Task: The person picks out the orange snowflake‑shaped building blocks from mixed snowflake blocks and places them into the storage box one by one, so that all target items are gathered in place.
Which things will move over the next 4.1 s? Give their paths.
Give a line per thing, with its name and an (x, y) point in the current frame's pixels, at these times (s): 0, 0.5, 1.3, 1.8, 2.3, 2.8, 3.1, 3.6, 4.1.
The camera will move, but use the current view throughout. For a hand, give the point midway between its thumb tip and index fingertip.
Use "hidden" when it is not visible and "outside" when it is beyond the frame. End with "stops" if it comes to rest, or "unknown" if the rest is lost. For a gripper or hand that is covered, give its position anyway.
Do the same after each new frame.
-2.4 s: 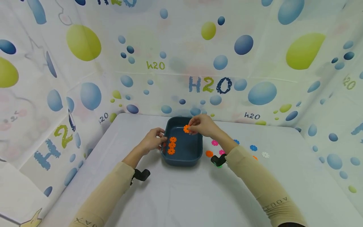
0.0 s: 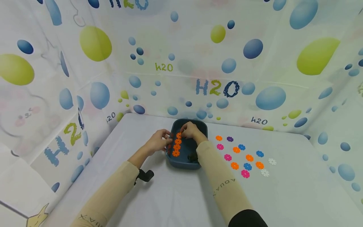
right hand: (177, 134) (177, 134) (187, 129) (207, 139) (231, 148) (251, 159) (257, 164) stops

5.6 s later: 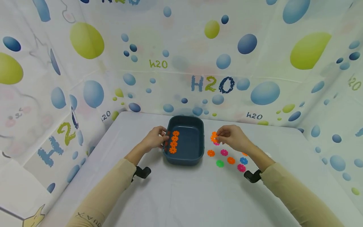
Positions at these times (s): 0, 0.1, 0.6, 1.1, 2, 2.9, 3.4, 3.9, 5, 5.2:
orange snowflake block: (214, 137) (211, 137) (194, 124) (180, 120) (178, 127) stops
right hand: (212, 137) (208, 136) (192, 123) (178, 118) (176, 126) (176, 130) (175, 125) (180, 123) (228, 139) (236, 142)

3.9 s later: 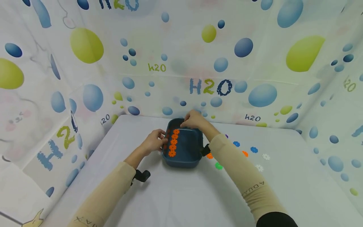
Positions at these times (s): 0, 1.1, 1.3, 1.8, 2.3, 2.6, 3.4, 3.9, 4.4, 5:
orange snowflake block: (246, 154) (246, 154) (246, 154) (246, 154) (244, 154) (244, 154) (244, 153) (236, 144) (215, 137) (190, 130)
right hand: (178, 126) (227, 140) (234, 144) (242, 154) (241, 155) (240, 155) (242, 152) (233, 144) (212, 136) (187, 128)

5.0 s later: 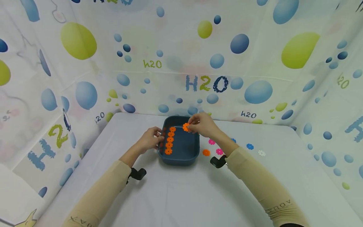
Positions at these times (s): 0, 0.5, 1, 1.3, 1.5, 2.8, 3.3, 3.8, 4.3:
orange snowflake block: (186, 127) (176, 120) (178, 126) (180, 129) stops
right hand: (184, 126) (173, 119) (178, 125) (180, 125) (179, 126) (179, 123) (199, 128) (215, 134) (224, 142)

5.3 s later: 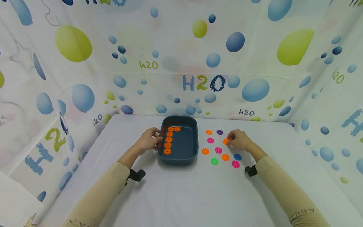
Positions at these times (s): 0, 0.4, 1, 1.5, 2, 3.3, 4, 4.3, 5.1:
orange snowflake block: (226, 141) (227, 142) (227, 140) (213, 135) (190, 132) (178, 134) stops
right hand: (222, 141) (226, 141) (224, 138) (210, 134) (188, 132) (177, 129) (175, 130) (174, 130) (180, 133)

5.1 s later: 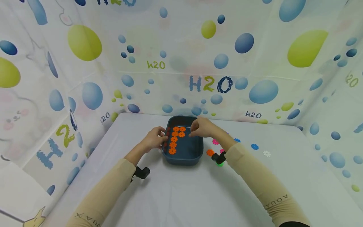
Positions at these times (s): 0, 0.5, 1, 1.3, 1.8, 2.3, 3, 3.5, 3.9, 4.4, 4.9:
orange snowflake block: (231, 159) (231, 159) (231, 159) (230, 160) (230, 160) (230, 162) (208, 149) (190, 140) (182, 139) (181, 140) (179, 141)
right hand: (186, 133) (203, 142) (221, 153) (226, 159) (227, 160) (227, 159) (206, 148) (187, 140) (179, 137) (178, 140) (177, 141)

